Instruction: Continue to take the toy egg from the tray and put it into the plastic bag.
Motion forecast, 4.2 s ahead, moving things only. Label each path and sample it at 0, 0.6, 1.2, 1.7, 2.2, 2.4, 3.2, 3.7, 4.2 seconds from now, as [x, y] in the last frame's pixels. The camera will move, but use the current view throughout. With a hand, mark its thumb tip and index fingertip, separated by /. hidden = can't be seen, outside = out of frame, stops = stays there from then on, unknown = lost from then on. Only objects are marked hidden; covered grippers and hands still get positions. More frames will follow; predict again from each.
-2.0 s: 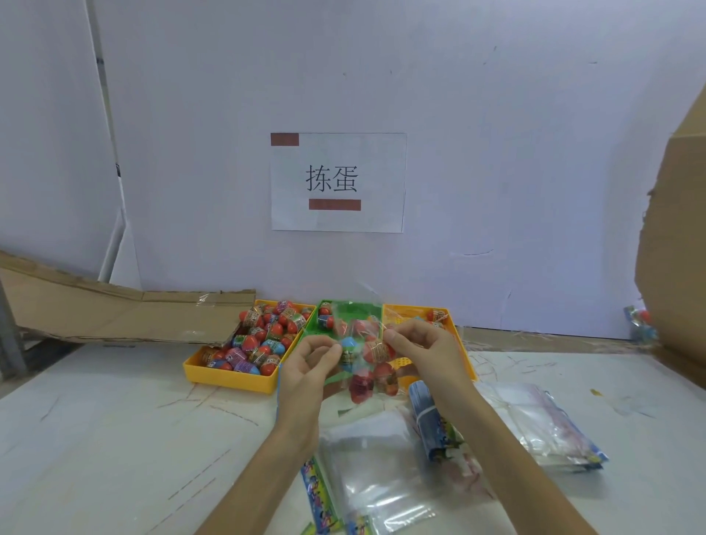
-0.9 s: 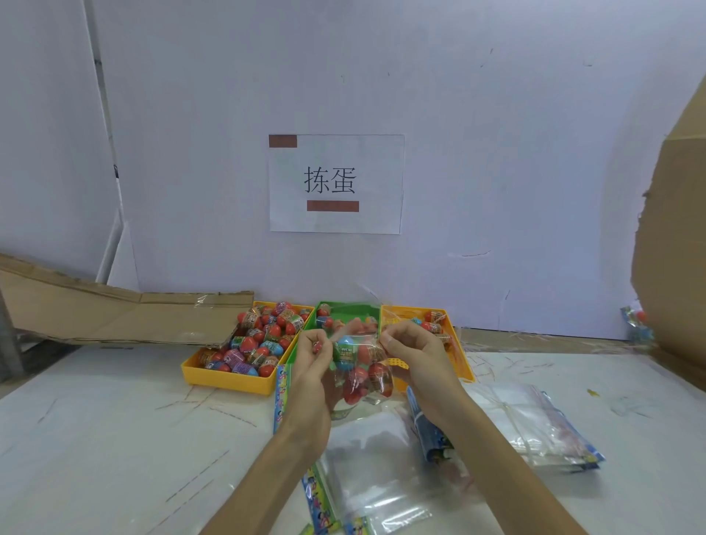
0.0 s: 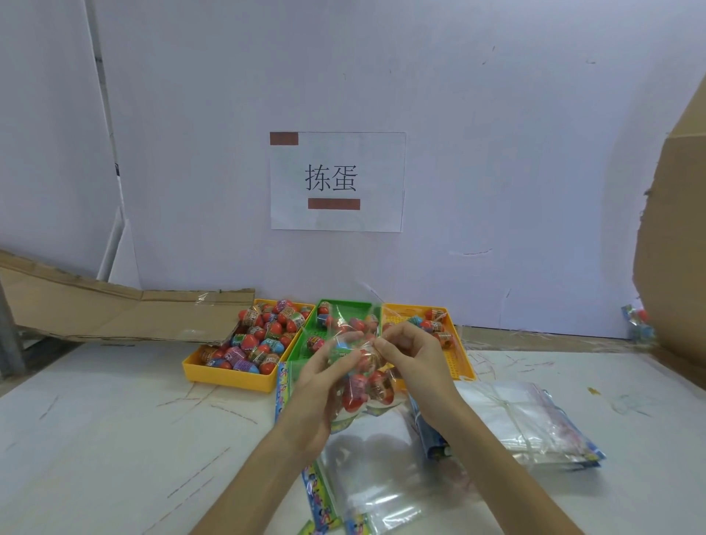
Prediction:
left hand: [364, 351]/[363, 332] [350, 353]/[354, 347] [351, 349]/[356, 320] [355, 355]/[356, 341] [346, 363]/[348, 365] [343, 361]/[345, 368] [345, 358]/[334, 377] [354, 350]/[342, 371] [336, 343]/[330, 371]
right hand: [374, 340]/[377, 347] [374, 334]/[369, 334] [379, 335]/[368, 335] [380, 332]/[368, 335] [380, 339]/[370, 342] [379, 346]/[374, 346] [387, 358]/[394, 359] [389, 343]/[388, 357] [370, 344]/[376, 349]

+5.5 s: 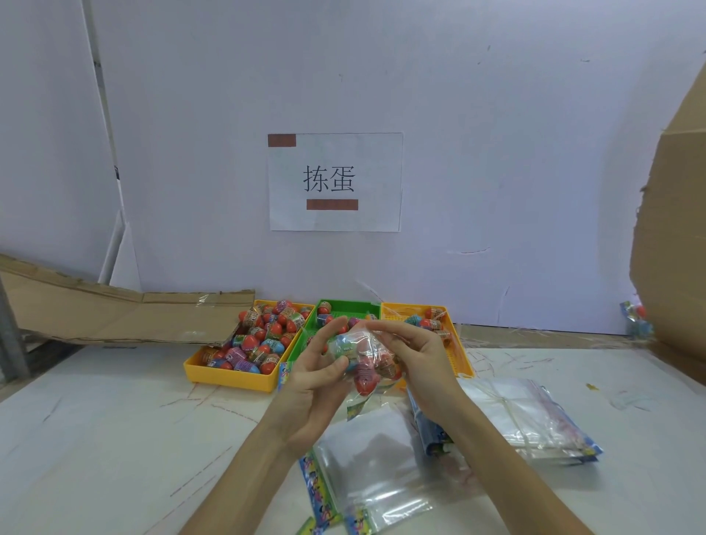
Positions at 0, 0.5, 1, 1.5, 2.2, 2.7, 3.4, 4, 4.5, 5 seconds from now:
clear plastic bag filled with toy eggs: [363, 362] [361, 362] [348, 355] [352, 354] [363, 356] [361, 354] [366, 354] [366, 358] [370, 354] [367, 352]
left hand: [353, 359]/[356, 318] [356, 362]/[356, 329] [333, 339]/[343, 321] [327, 340]/[342, 320] [350, 356]/[343, 359] [335, 343]/[347, 355] [337, 366]/[328, 343] [360, 359]/[365, 349] [362, 340]/[373, 333] [349, 347]/[363, 328]
right hand: [382, 332]/[366, 323] [381, 333]/[375, 332] [389, 323]/[376, 320] [375, 334]/[368, 332] [381, 332]/[373, 325] [382, 332]/[373, 321] [390, 327]/[380, 320] [386, 326]/[373, 323] [390, 325]/[374, 321] [397, 306]/[378, 320]

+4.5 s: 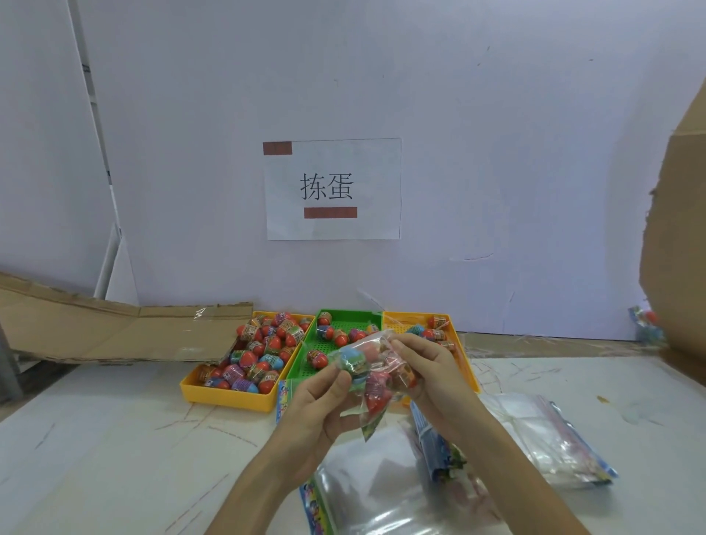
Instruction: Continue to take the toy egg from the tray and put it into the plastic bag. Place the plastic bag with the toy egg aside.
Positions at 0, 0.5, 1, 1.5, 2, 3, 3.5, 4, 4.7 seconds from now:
clear plastic bag filled with toy eggs: [372, 376] [368, 373] [359, 371] [364, 374] [354, 370] [455, 357] hidden hidden hidden
left hand: [362, 364]/[374, 353] [349, 369]/[363, 348] [340, 368]/[357, 355] [351, 377]/[358, 358] [337, 373]/[345, 354] [345, 385]/[359, 386] [342, 385]/[356, 386] [373, 421]/[368, 421] [359, 404]/[368, 413]
right hand: [392, 343]/[375, 339] [398, 324]/[379, 336] [382, 351]/[369, 341] [369, 356]/[371, 328] [376, 357]/[364, 335] [467, 324]/[459, 323] [513, 304]/[500, 301] [375, 401]/[379, 410] [371, 403]/[399, 388]

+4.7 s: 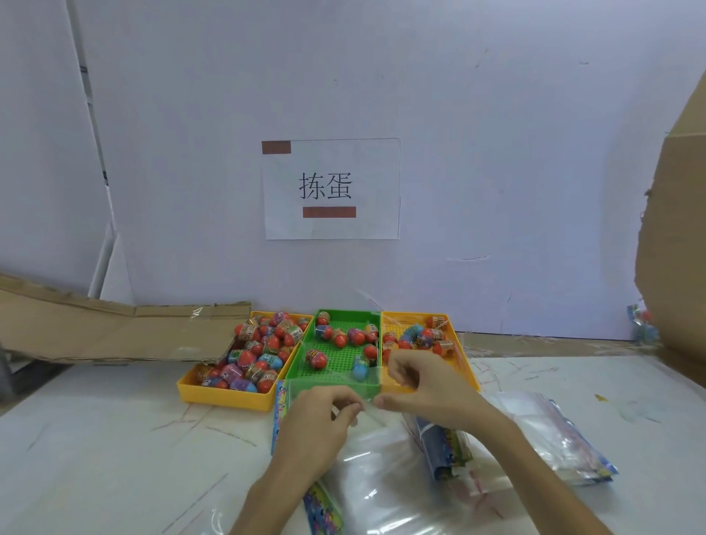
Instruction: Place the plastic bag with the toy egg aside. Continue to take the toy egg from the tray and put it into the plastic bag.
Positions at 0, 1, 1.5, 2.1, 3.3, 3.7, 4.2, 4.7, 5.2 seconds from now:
clear plastic bag with colorful header: [359, 463] [343, 380] [346, 377] [335, 333] [284, 364] [279, 365] [287, 359] [298, 357] [300, 359]
red toy egg: [371, 353] hidden hidden hidden [370, 344] [352, 347] [341, 355] [349, 350] [334, 355]
left hand: [360, 402]/[369, 412] [327, 359]/[332, 362] [325, 351]/[329, 369] [376, 368]/[381, 350] [283, 352]/[293, 348] [282, 350]/[288, 345] [303, 349]/[308, 342] [305, 352]/[313, 334] [325, 363]/[324, 337]
right hand: [372, 402]/[400, 386] [397, 341]/[394, 344] [382, 356]/[388, 366] [372, 357]/[374, 357] [371, 351]/[362, 347] [350, 351]/[347, 338] [335, 365]/[352, 352] [344, 359]/[355, 347] [339, 364]/[340, 352]

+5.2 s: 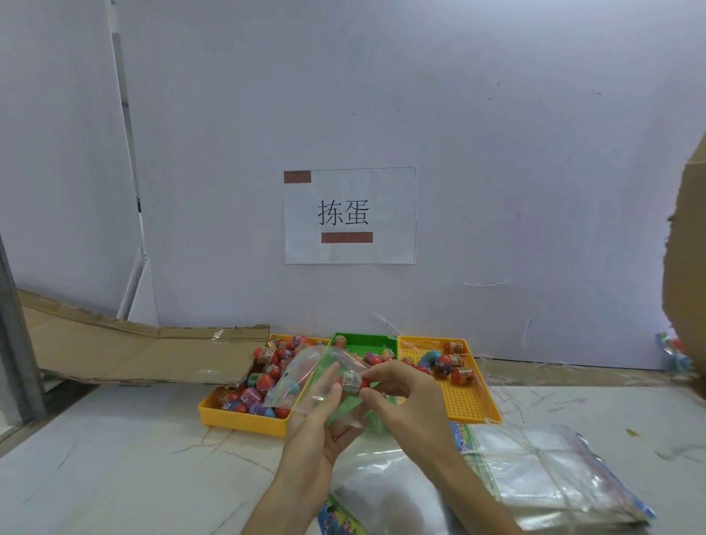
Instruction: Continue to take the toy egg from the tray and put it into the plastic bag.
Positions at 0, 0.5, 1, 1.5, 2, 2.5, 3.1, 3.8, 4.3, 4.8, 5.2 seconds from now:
clear plastic bag with colorful header: [320, 385] [335, 388] [332, 388] [351, 387] [349, 391] [348, 383] [348, 390] [348, 399] [346, 397] [340, 396] [325, 398]
red toy egg: [353, 382] [361, 374] [358, 382] [358, 379] [355, 377] [359, 374] [354, 377] [359, 375] [356, 377] [350, 379] [311, 377]
left hand: [345, 390]/[343, 363] [370, 415]/[355, 377] [349, 377]/[371, 380] [362, 394]/[382, 389] [342, 377]/[367, 381] [347, 377]/[358, 356] [344, 381]/[362, 371] [366, 393]/[378, 391] [353, 382]/[366, 374] [352, 390]/[364, 383] [311, 378]/[324, 375]
right hand: [358, 391]/[360, 379] [363, 385]/[374, 349] [357, 390]/[358, 372] [358, 391]/[359, 356] [354, 392]/[361, 371] [360, 387]/[369, 369] [350, 393]/[357, 371] [361, 387]/[371, 382] [358, 391]/[370, 385] [358, 395]/[360, 383] [378, 380]/[370, 373]

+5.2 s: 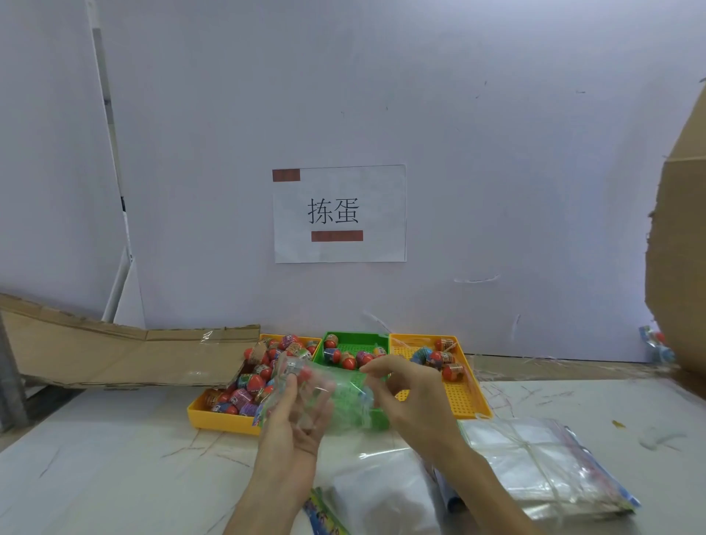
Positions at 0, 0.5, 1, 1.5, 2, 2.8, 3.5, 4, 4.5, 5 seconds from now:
clear plastic bag with colorful header: [316, 397] [300, 396] [304, 392] [297, 393] [301, 391] [307, 388] [300, 387] [317, 383] [335, 385] [377, 430]
red toy egg: [301, 376] [280, 374] [280, 373] [274, 371] [288, 370] [287, 367] [288, 366] [311, 359] [335, 360] hidden
blue toy egg: hidden [366, 397] [374, 376] [354, 383] [333, 396] [312, 400] [313, 401] [295, 386] [329, 392] [393, 438]
left hand: [301, 378]/[314, 374] [278, 376]/[292, 370] [281, 375]/[294, 369] [276, 371]/[291, 365] [287, 371]/[299, 363] [308, 379]/[316, 370] [301, 379]/[320, 380] [324, 380]/[344, 374] [305, 367]/[329, 369] [382, 424]/[376, 408]
right hand: [369, 378]/[361, 372] [375, 367]/[367, 365] [373, 377]/[364, 362] [350, 391]/[358, 370] [342, 398]/[342, 385] [325, 408]/[315, 388] [320, 417]/[315, 390] [316, 419]/[312, 392] [364, 382]/[357, 382] [389, 390]/[383, 390]

